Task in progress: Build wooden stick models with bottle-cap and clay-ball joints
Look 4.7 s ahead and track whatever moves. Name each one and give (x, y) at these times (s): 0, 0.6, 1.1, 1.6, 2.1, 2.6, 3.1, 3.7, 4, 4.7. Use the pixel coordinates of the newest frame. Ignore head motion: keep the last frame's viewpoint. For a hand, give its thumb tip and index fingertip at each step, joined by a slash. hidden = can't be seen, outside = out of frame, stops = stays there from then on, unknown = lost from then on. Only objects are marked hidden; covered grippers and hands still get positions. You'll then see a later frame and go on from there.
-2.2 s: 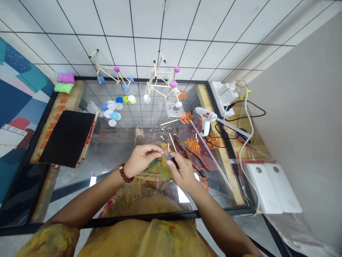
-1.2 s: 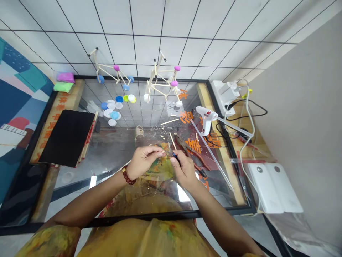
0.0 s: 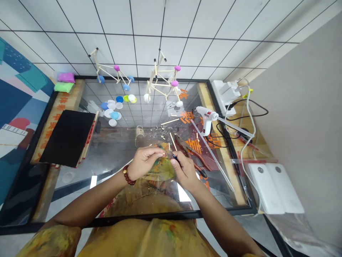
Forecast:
blue utility knife: (174, 156) (171, 159) (174, 155) (172, 159) (171, 155) (174, 148) (159, 142) (162, 140) (164, 144) (168, 147)
short wooden stick: (164, 153) (164, 153) (163, 151) (164, 153) (163, 152) (156, 143) (151, 139) (144, 137) (151, 139) (146, 142)
left hand: (163, 153)/(166, 156) (159, 154)/(167, 154) (162, 151)/(166, 155) (161, 155)/(168, 155) (164, 155)/(164, 153) (157, 143)/(159, 144) (151, 138)/(153, 137) (145, 133)/(144, 133) (148, 136)/(146, 135) (147, 135)/(147, 132)
right hand: (172, 160)/(169, 158) (169, 163)/(168, 163) (172, 159)/(167, 159) (170, 163)/(166, 161) (170, 159)/(167, 158) (171, 149)/(169, 150) (156, 146)/(154, 144) (158, 142)/(157, 140) (152, 145)/(157, 144) (162, 149)/(162, 145)

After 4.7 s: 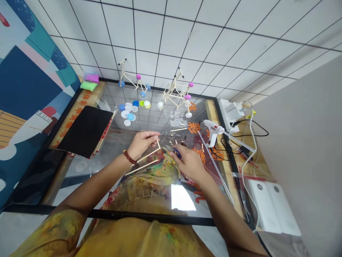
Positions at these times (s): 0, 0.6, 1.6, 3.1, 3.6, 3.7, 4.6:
blue utility knife: (176, 152) (162, 160) (162, 160) hidden hidden hidden hidden
short wooden stick: (158, 143) (167, 148) (172, 149) (169, 159) (170, 156) (171, 156) (168, 157)
medium-length wooden stick: (148, 155) (148, 155) (154, 150) (168, 165) (160, 162) (159, 165) (160, 168)
left hand: (160, 137)/(160, 135) (164, 146)/(164, 146) (152, 152)/(151, 155) (173, 154)/(173, 152) (170, 146)/(167, 148) (172, 148)/(169, 150) (173, 153)/(171, 153)
right hand: (171, 153)/(170, 149) (165, 153)/(163, 153) (169, 153)/(170, 149) (171, 159)/(166, 155) (171, 156)/(172, 148) (171, 156)/(172, 150) (172, 155)/(168, 151)

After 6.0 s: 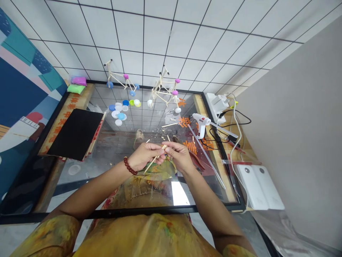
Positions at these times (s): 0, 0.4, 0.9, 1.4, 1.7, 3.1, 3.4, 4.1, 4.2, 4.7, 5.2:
short wooden stick: (163, 148) (167, 147) (162, 155) (160, 152) (160, 158) (168, 147) (162, 147) (130, 120) (130, 122) (139, 129) (149, 129)
medium-length wooden stick: (152, 162) (165, 148) (160, 140) (156, 137) (162, 142) (166, 136) (160, 147) (149, 156) stops
stick model with blue caps: (120, 79) (120, 79) (120, 79) (120, 79) (120, 79) (120, 79) (120, 79) (120, 79) (120, 79) (117, 80) (110, 82)
left hand: (167, 151)/(166, 152) (169, 152)/(167, 149) (166, 147)/(168, 149) (164, 144)/(164, 146) (169, 151)/(167, 156) (165, 149)/(163, 151) (154, 157)/(152, 159) unknown
right hand: (165, 149)/(163, 143) (168, 149)/(167, 148) (165, 165)/(158, 162) (160, 159)/(163, 144) (166, 152)/(163, 147) (173, 144)/(173, 145) (167, 143)/(167, 143) (129, 118)/(133, 118) (130, 117)/(134, 117) (139, 125)/(140, 126) (148, 124)/(149, 125)

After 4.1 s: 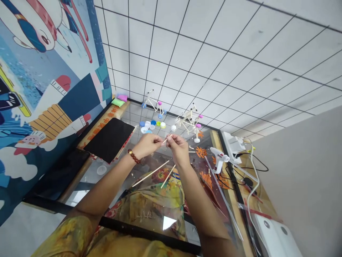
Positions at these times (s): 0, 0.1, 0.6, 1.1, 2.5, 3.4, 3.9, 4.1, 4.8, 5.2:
short wooden stick: (166, 139) (164, 141) (169, 149) (180, 151) (177, 152) (176, 151) (178, 151) (182, 157) (185, 176) (183, 176)
stick model with blue caps: (154, 106) (154, 106) (154, 104) (156, 107) (174, 141) (174, 139) (170, 132) (154, 112) (155, 106) (155, 108)
right hand: (166, 138)/(167, 138) (166, 137)/(167, 138) (171, 145)/(170, 146) (181, 147)/(179, 148) (179, 151)/(178, 148) (177, 150)/(178, 148) (177, 151)/(178, 148) (181, 157)/(181, 154) (185, 176)/(183, 175) (184, 175)/(183, 171)

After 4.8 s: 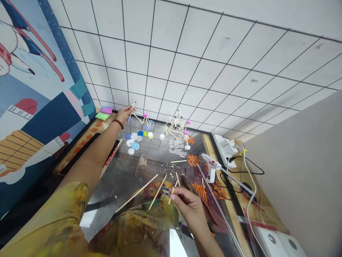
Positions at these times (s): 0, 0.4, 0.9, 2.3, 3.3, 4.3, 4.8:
short wooden stick: (171, 196) (170, 194) (169, 200) (158, 190) (158, 188) (160, 199) (167, 204)
medium-length wooden stick: (158, 192) (158, 192) hidden (159, 188) (156, 200) (154, 215) (160, 213)
left hand: (136, 108)/(134, 109) (132, 109)/(129, 108) (169, 200)/(170, 197) (156, 187)/(152, 181) (163, 191)/(164, 189) (166, 203)/(164, 204) (168, 207)/(167, 201)
right hand: (170, 195)/(169, 194) (170, 193)/(170, 188) (171, 201)/(172, 201) (160, 189)/(158, 189) (168, 189)/(164, 186) (163, 195)/(160, 194) (173, 198)/(173, 198)

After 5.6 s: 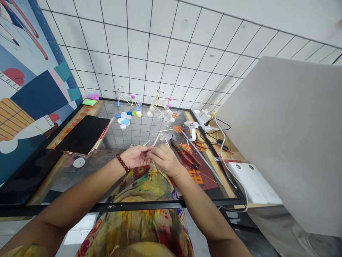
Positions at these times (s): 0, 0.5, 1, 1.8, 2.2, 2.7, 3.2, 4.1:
short wooden stick: (154, 151) (152, 154) (153, 155) (155, 148) (155, 147) (156, 148) (161, 154) (157, 151)
medium-length wooden stick: (156, 141) (155, 142) (156, 145) (163, 138) (163, 138) (163, 138) (178, 142) (178, 142)
left hand: (153, 147)/(152, 148) (159, 150)/(155, 154) (160, 153)/(156, 157) (159, 151)/(157, 153) (159, 151)/(157, 151) (160, 152)/(158, 154) (148, 110)/(146, 111) (156, 104)/(153, 105)
right hand: (152, 157)/(146, 157) (156, 141)/(153, 144) (151, 147)/(154, 150) (155, 144)/(156, 149) (155, 144)/(155, 148) (154, 145)/(156, 150) (160, 152)/(160, 157) (156, 154)/(154, 157)

